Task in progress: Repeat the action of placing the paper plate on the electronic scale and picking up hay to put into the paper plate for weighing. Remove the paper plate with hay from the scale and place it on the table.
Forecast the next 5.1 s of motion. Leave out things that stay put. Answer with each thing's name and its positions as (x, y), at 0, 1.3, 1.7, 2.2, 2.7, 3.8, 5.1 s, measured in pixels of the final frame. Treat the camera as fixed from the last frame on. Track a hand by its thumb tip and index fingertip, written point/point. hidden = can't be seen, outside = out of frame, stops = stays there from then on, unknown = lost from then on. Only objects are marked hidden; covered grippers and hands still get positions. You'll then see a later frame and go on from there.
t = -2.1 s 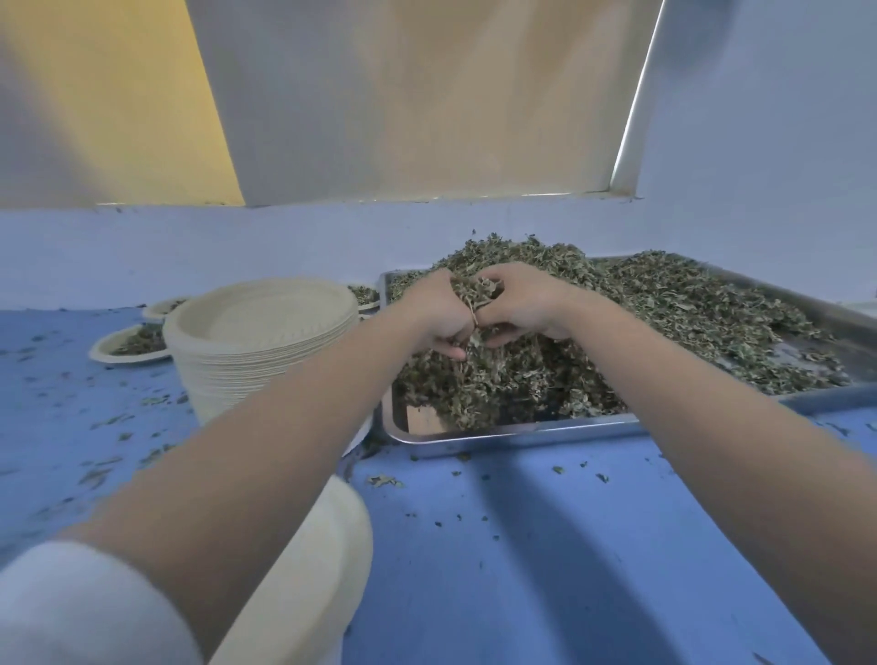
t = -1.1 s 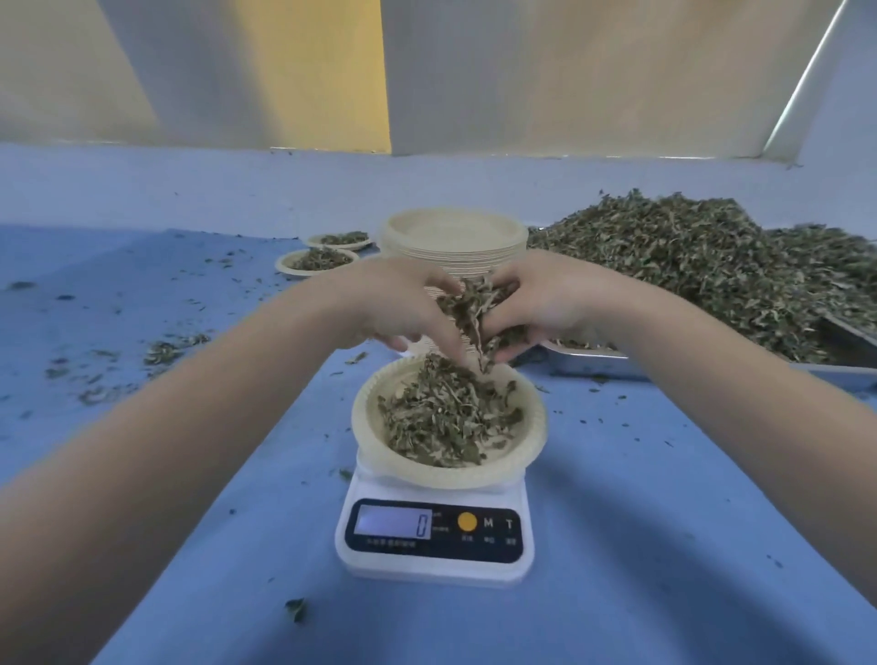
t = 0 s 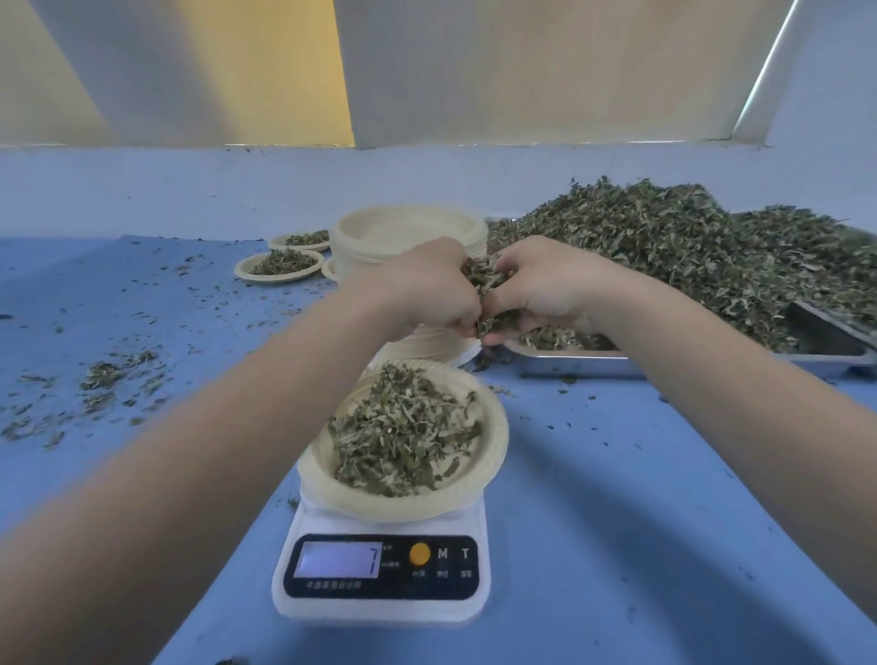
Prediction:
beige paper plate: (403, 440) (411, 425) (360, 380) (202, 335) (281, 305) (220, 300) (226, 305)
beige paper plate: hidden hidden hidden hidden (396, 220) (396, 220) (404, 172)
handful of dried hay: (403, 432) (409, 421) (351, 373) (186, 324) (272, 298) (228, 287) (224, 302)
left hand: (470, 327)/(471, 309) (337, 396)/(326, 357) (264, 356)/(260, 317) (66, 314)/(72, 278) (208, 307)/(206, 301) (194, 284)/(201, 290) (307, 175)/(335, 164)
right hand: (474, 322)/(475, 306) (478, 516)/(457, 361) (393, 477)/(402, 307) (226, 319)/(222, 318) (290, 300)/(282, 297) (218, 295)/(208, 285) (490, 175)/(495, 172)

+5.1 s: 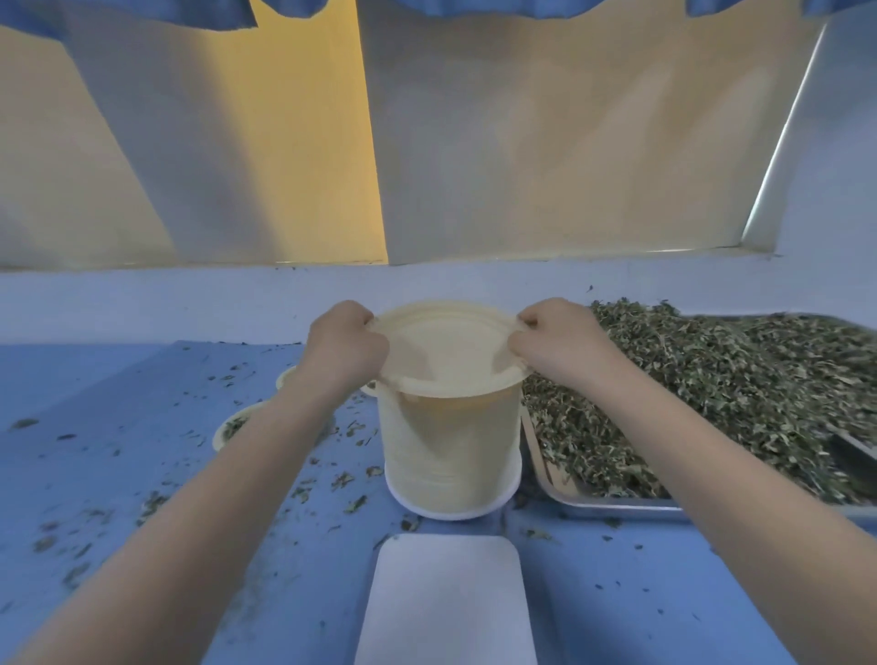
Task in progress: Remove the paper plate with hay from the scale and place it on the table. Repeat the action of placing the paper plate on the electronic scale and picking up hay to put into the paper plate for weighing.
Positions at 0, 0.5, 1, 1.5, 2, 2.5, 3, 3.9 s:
beige paper plate: (447, 348) (444, 584) (445, 593) stops
left hand: (360, 348)/(384, 336) (354, 570)/(378, 559) (354, 552)/(325, 525) (386, 572)/(322, 507) (658, 507)/(629, 420) (611, 530)/(586, 440) (427, 551)/(403, 490) (602, 494)/(573, 391)
right hand: (523, 342)/(528, 343) (526, 559)/(522, 570) (511, 545)/(535, 502) (522, 563)/(529, 501) (640, 479)/(632, 420) (574, 507)/(560, 439) outside/(516, 531) (622, 491)/(627, 420)

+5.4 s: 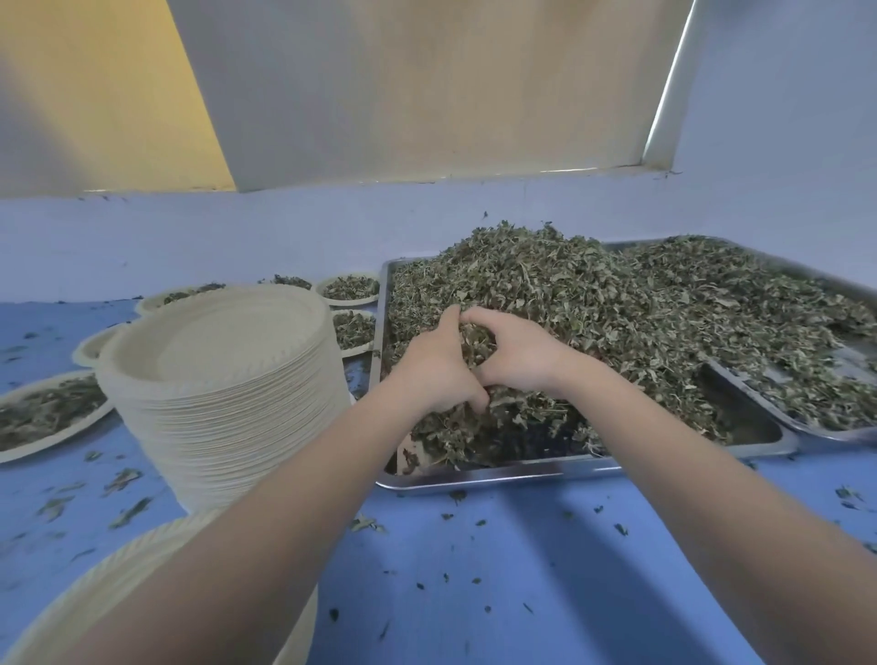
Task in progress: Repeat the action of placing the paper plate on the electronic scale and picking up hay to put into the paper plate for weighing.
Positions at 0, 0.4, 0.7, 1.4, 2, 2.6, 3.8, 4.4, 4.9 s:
handful of dried hay: (476, 350) (456, 278) (413, 258) outside outside (167, 658) (182, 657) stops
left hand: (484, 404)/(458, 303) (478, 343)/(451, 265) (430, 335)/(449, 262) outside/(97, 518) (50, 578)/(68, 533) (60, 603)/(77, 524) (66, 627)/(43, 588) (54, 627)/(41, 608) (338, 445)/(343, 433)
right hand: (464, 379)/(445, 312) (457, 310)/(433, 274) (394, 284)/(374, 269) outside/(34, 579) (64, 606)/(83, 553) (104, 628)/(108, 576) (33, 605)/outside (59, 587)/(29, 592) (335, 419)/(325, 420)

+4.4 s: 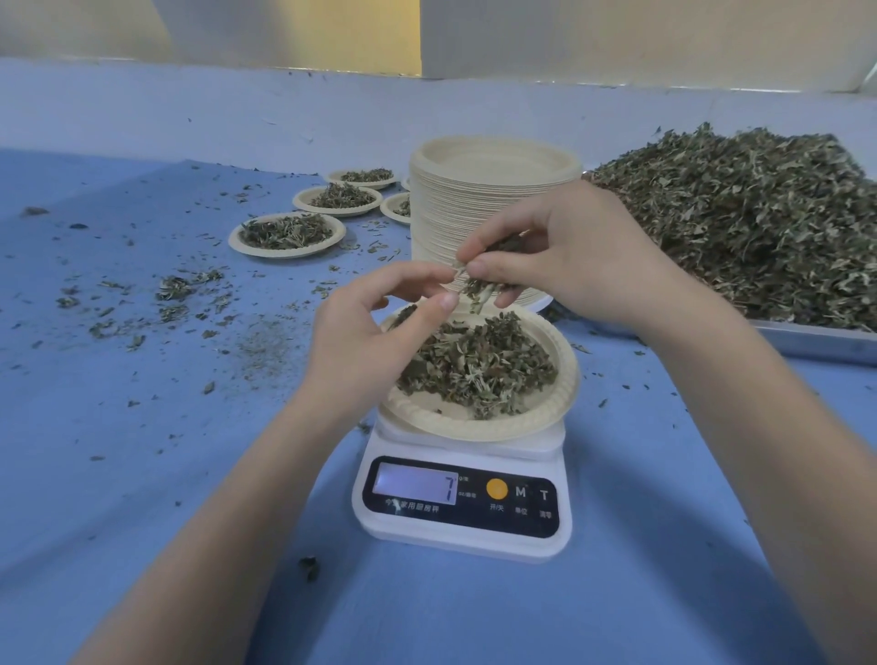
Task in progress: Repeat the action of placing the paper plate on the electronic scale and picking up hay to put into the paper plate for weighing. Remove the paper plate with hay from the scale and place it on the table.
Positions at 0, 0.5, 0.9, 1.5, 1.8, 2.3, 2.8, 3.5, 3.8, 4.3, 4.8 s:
beige paper plate: (477, 373) (477, 373) (477, 373) (468, 358) (406, 320) (238, 301) (214, 299) (197, 295) stops
beige paper plate: hidden hidden hidden hidden hidden (503, 164) (503, 164) (473, 141) (490, 180) (508, 111) (473, 347)
handful of dried hay: (474, 362) (474, 362) (474, 362) (472, 358) (398, 316) (222, 294) (204, 294) (194, 293) stops
left hand: (458, 293)/(462, 273) (613, 244)/(602, 245) (571, 261)/(595, 249) (404, 318)/(376, 294) (291, 302)/(288, 263) (128, 310)/(158, 299) (132, 304)/(129, 289) (445, 103)/(446, 79) (426, 168)/(417, 132) (398, 71)/(424, 51) (371, 317)/(411, 318)
right hand: (462, 270)/(456, 261) (606, 228)/(599, 226) (586, 301)/(562, 256) (505, 456)/(529, 272) (416, 418)/(434, 238) (233, 330)/(284, 261) (222, 316)/(268, 276) (466, 117)/(464, 78) (564, 168)/(578, 165) (603, 83)/(610, 105) (560, 337)/(537, 337)

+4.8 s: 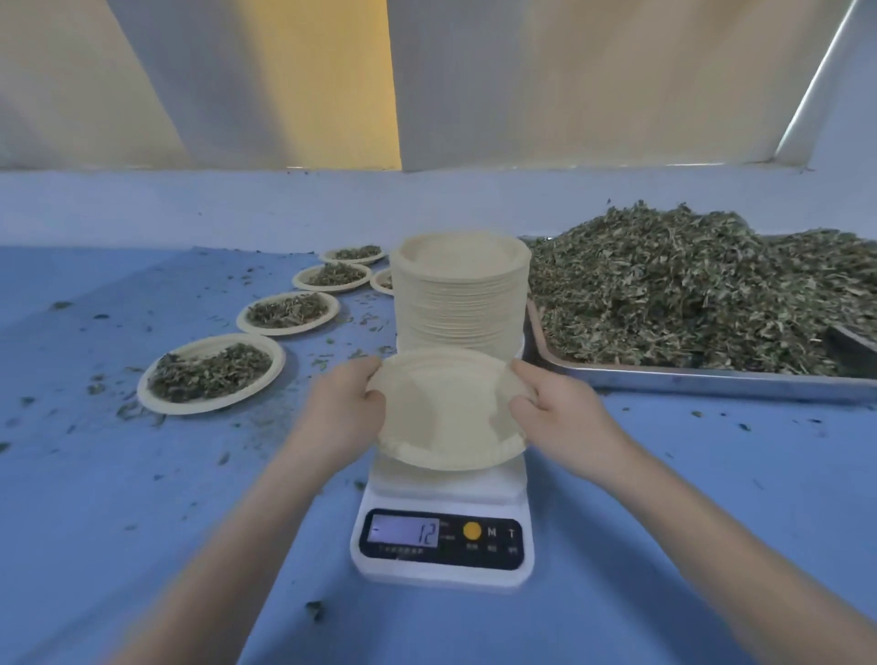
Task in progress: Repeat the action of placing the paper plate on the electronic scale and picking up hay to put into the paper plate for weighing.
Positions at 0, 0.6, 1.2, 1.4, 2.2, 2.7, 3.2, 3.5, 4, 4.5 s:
handful of dried hay: hidden hidden hidden hidden hidden hidden hidden (656, 256) (648, 272) (611, 263)
left hand: (362, 391)/(394, 390) (349, 386)/(326, 383) (405, 370)/(362, 324) (508, 344)/(482, 291) (488, 352)/(474, 307) (629, 325)/(630, 290) (650, 309)/(618, 232) (660, 291)/(653, 210) (659, 328)/(645, 221) (639, 306)/(599, 246)
right hand: (517, 398)/(498, 399) (522, 387)/(533, 348) (508, 385)/(534, 330) (514, 388)/(536, 318) (522, 485)/(552, 354) (639, 352)/(647, 290) (676, 275)/(695, 222) (667, 258)/(674, 221) (649, 254)/(645, 238) (636, 238)/(643, 220)

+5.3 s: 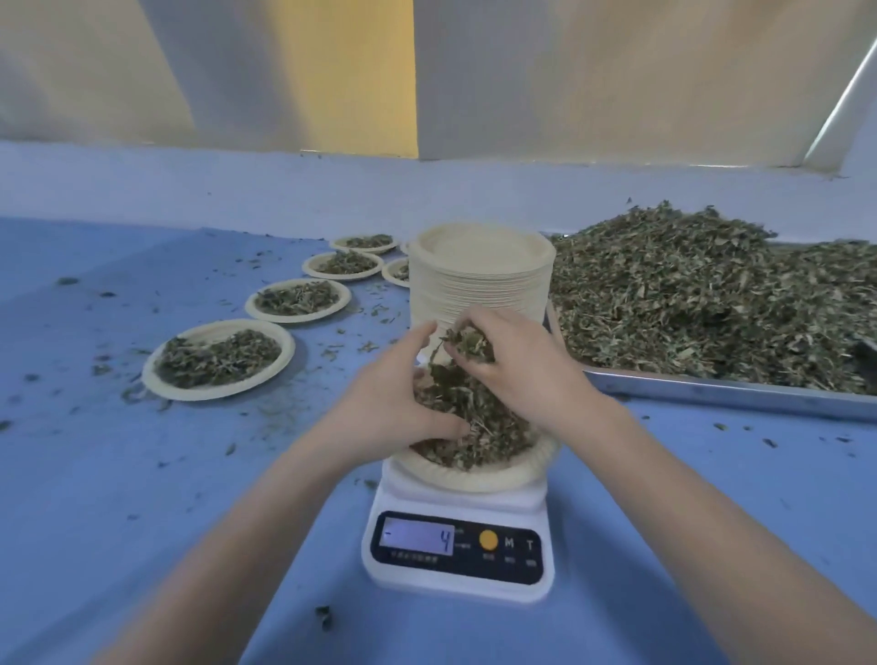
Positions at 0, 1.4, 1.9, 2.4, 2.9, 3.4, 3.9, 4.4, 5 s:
beige paper plate: (470, 425) (470, 425) (470, 425) (470, 425) (470, 425) (470, 425) (475, 420) (473, 394) (464, 403)
handful of dried hay: (470, 404) (476, 426) (476, 426) (476, 426) (476, 426) (476, 426) (472, 418) (468, 390) (461, 400)
left hand: (474, 424)/(440, 312) (469, 345)/(476, 337) (453, 360)/(472, 349) (569, 321)/(576, 325) (581, 331)/(585, 313) (483, 362)/(519, 346) (445, 395)/(423, 358) (420, 375)/(398, 334) (396, 392)/(393, 355)
right hand: (443, 344)/(452, 324) (468, 328)/(477, 327) (462, 336)/(473, 325) (583, 299)/(589, 288) (579, 345)/(590, 290) (488, 369)/(480, 335) (517, 526)/(504, 359) (506, 486)/(512, 321) (499, 490)/(499, 337)

